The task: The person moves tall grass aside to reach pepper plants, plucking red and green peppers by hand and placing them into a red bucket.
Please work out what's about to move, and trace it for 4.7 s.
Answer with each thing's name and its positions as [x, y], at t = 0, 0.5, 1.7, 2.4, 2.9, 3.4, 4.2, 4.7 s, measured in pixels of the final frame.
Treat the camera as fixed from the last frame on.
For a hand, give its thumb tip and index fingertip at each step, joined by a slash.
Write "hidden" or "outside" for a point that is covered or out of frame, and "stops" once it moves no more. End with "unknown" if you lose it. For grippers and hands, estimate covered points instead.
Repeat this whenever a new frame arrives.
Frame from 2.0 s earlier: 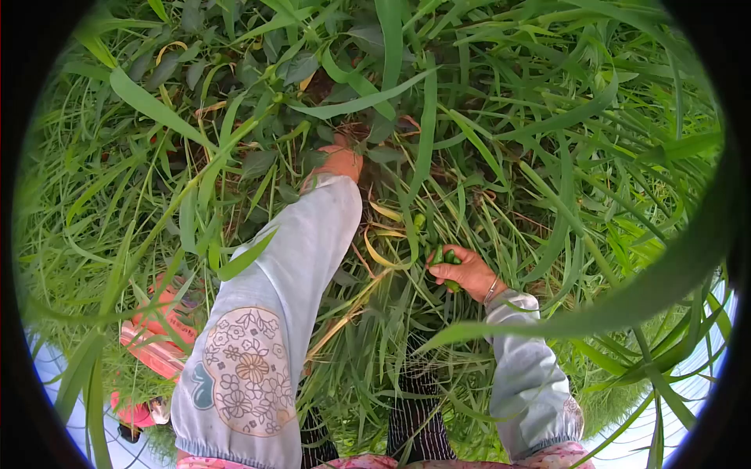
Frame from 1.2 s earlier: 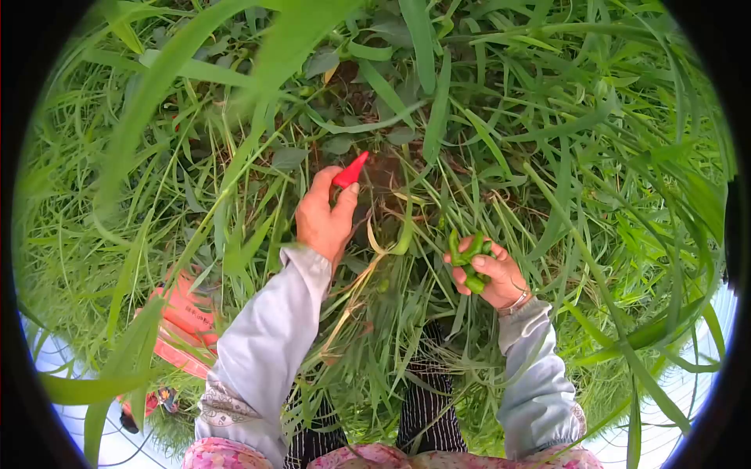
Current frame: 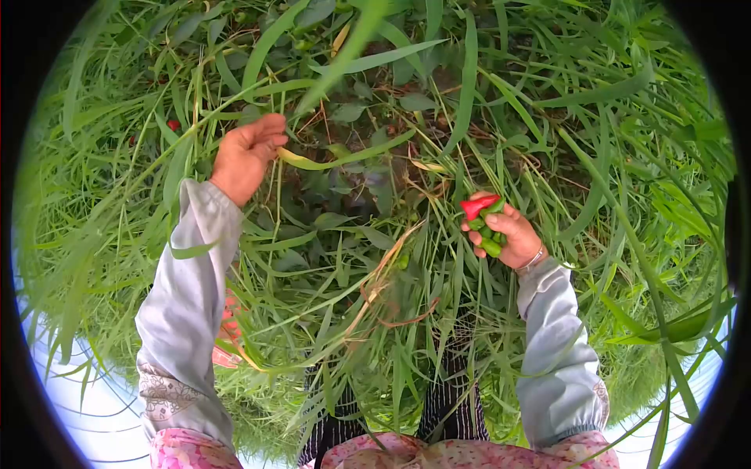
handful of green peppers: [488, 229] [483, 227] [152, 29] [477, 137] [417, 138] [352, 145] [331, 122] [331, 125]
red pepper: [476, 206] [473, 204] hidden [475, 93] [328, 138] [322, 127] [310, 127] [307, 133]
green pepper: hidden hidden hidden [252, 235] [252, 235] [252, 235] [209, 192] hidden
left hand: [266, 147]/[280, 123] [399, 170]/[450, 141] [331, 207]/[329, 196] [292, 228]/[303, 205] [264, 218]/[285, 207] [258, 218]/[283, 199] [259, 214]/[228, 167] [218, 317]/[236, 320]
right hand: [491, 215]/[473, 198] [481, 215]/[470, 196] [101, 86]/[135, 36] [473, 92]/[477, 101] [330, 163]/[335, 141] [321, 143]/[325, 129] [306, 139]/[314, 126] [306, 143]/[313, 127]

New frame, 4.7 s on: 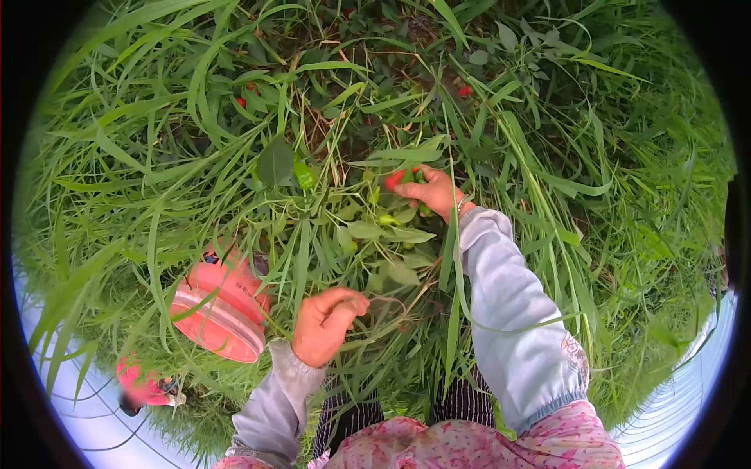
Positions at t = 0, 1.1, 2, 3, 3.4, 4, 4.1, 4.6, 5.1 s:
handful of green peppers: [412, 177] [419, 187] [383, 223] [391, 220] [405, 214] [210, 375] [210, 371] hidden hidden
red pepper: [394, 179] [408, 185] [368, 223] [375, 217] [389, 210] [203, 381] hidden hidden hidden
red plastic bucket: [221, 305] [221, 305] [221, 305] [221, 305] [221, 305] [221, 305] [221, 305] [204, 308] [199, 317]
green pepper: hidden [373, 259] [382, 295] [331, 266] [327, 336] hidden hidden hidden hidden
left hand: [353, 306]/[363, 307] [351, 269]/[375, 237] [383, 304]/[385, 287] [328, 284]/[335, 263] [344, 336]/[340, 323] [321, 372]/[314, 356] [320, 372]/[313, 359] [298, 360]/[295, 350] [252, 351]/[249, 342]
right hand: [396, 189]/[396, 174] [405, 199]/[404, 189] [374, 241]/[375, 217] [378, 236]/[377, 214] [389, 228]/[390, 204] [213, 393]/[201, 377] [210, 392]/[206, 363] [190, 369]/[194, 345] [216, 357]/[218, 326]

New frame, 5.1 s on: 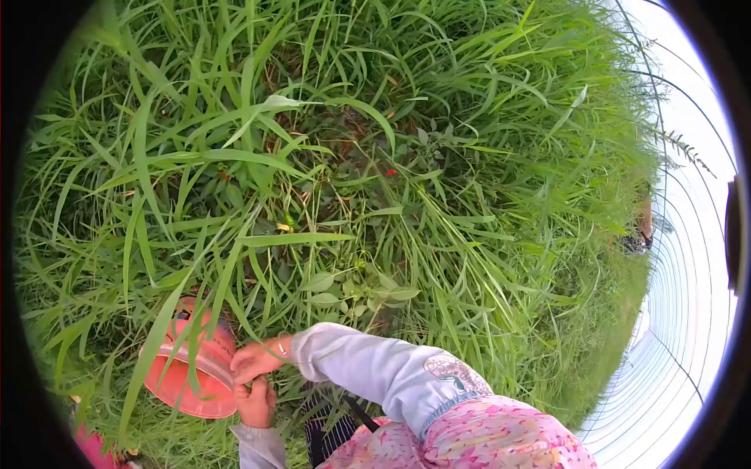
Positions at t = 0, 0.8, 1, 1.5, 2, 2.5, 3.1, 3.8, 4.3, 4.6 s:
red plastic bucket: [194, 361] [190, 370] [186, 371] [210, 356] [201, 355] [209, 351] [198, 332] stops
green pepper: hidden [253, 329] [240, 345] [215, 376] hidden hidden hidden hidden hidden hidden
left hand: [262, 378]/[257, 370] [261, 333]/[252, 321] [255, 337]/[243, 324] [220, 370]/[210, 359] [180, 371]/[178, 373] [197, 351]/[197, 352] [397, 229]/[395, 228] [399, 243]/[397, 239] [386, 246]/[386, 244] [389, 246]/[390, 241]
right hand: [238, 382]/[224, 362] [272, 358]/[277, 372] [263, 342]/[264, 357] [355, 227]/[353, 209] [404, 174]/[410, 159] [402, 221]/[404, 201] [389, 226]/[386, 210] [422, 186]/[419, 184] [405, 159]/[407, 165] [407, 166]/[403, 160]

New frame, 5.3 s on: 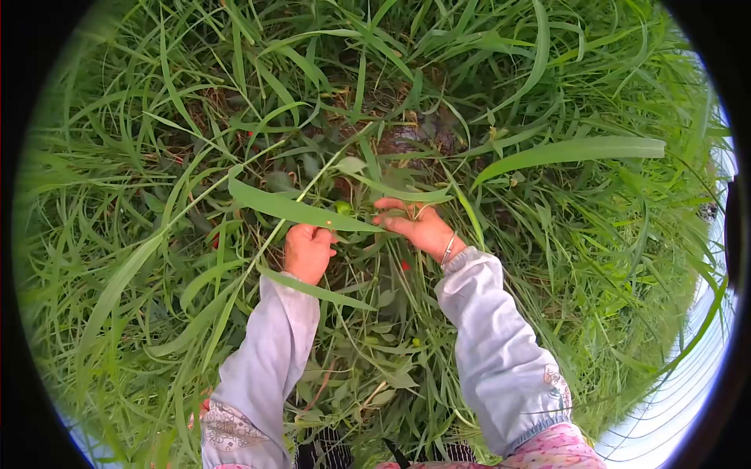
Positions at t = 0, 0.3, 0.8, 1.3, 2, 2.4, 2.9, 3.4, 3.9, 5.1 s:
small green pepper: [343, 209] [334, 229] hidden hidden hidden hidden hidden [269, 334] [301, 318] hidden
left hand: [327, 228]/[335, 223] [337, 244]/[332, 231] [339, 289]/[336, 279] [207, 277]/[214, 260] [270, 307]/[273, 302] [270, 345]/[262, 338] [281, 364]/[283, 358] [292, 341]/[287, 343] [315, 309]/[318, 311] [340, 303]/[337, 298]
right hand: [386, 223]/[378, 204] [375, 240]/[370, 214] [407, 251]/[392, 238] [459, 222]/[472, 206] [312, 300]/[306, 273] [301, 314]/[281, 289] [300, 323]/[280, 297] [306, 321]/[293, 302] [330, 336]/[329, 314] [345, 252]/[356, 236]

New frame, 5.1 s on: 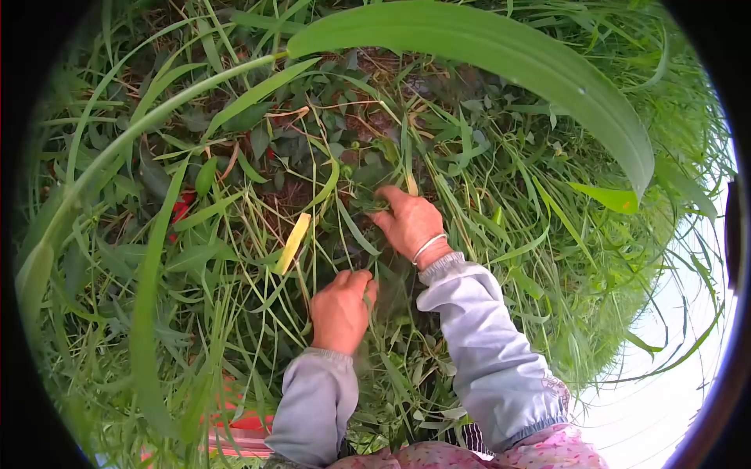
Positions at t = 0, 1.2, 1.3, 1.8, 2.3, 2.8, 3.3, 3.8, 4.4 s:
bunch of light green peppers: [375, 204] hidden hidden hidden hidden hidden hidden [408, 227] [391, 268]
left hand: [371, 285]/[366, 279] [369, 289]/[368, 279] [362, 295]/[368, 282] [365, 297]/[370, 282] [367, 296]/[370, 286] [381, 286]/[377, 281] [382, 283]/[376, 280] [378, 270]/[377, 253] [381, 265]/[378, 252]
right hand: [374, 216]/[386, 194] [369, 156]/[375, 159] [367, 148]/[366, 153] [373, 159]/[368, 162] [346, 169]/[346, 159] [382, 166]/[383, 158] [379, 163]/[379, 153] [411, 245]/[400, 216] [397, 274]/[392, 249]

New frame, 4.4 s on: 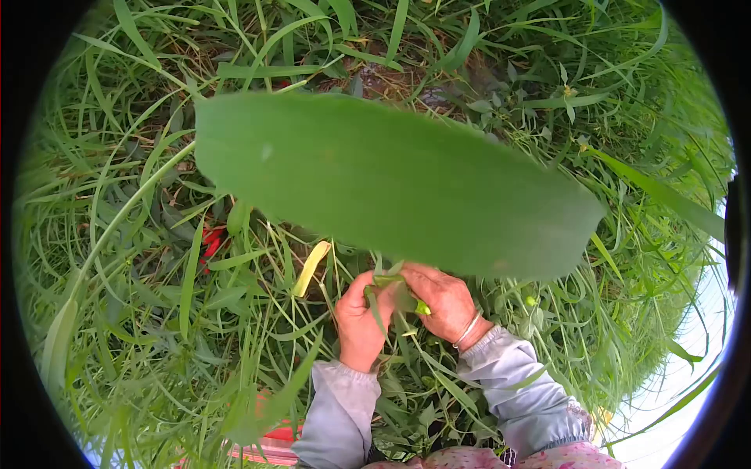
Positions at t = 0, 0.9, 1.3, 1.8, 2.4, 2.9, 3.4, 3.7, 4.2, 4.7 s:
bunch of light green peppers: [401, 293] [343, 313] [314, 321] [309, 328] [311, 315] [286, 315] [263, 314] [258, 311] [263, 307] [271, 306]
bunch of slim red peppers: hidden hidden hidden hidden hidden hidden [320, 247] [300, 213] [293, 218] [293, 249]
left hand: [394, 289]/[390, 276] [300, 286]/[317, 285] [296, 311]/[322, 300] [290, 318]/[317, 308] [302, 304]/[322, 298] [287, 298]/[304, 288] [244, 301]/[253, 287] [242, 301]/[253, 289] [248, 296]/[258, 285] [258, 294]/[259, 279]
right hand: [413, 297]/[404, 273] [320, 192]/[317, 190] [293, 180]/[306, 180] [303, 185]/[311, 179] [302, 196]/[302, 198] [295, 203]/[292, 208] [306, 226]/[296, 217] [292, 190]/[297, 185] [284, 197]/[292, 190] [279, 227]/[286, 233]

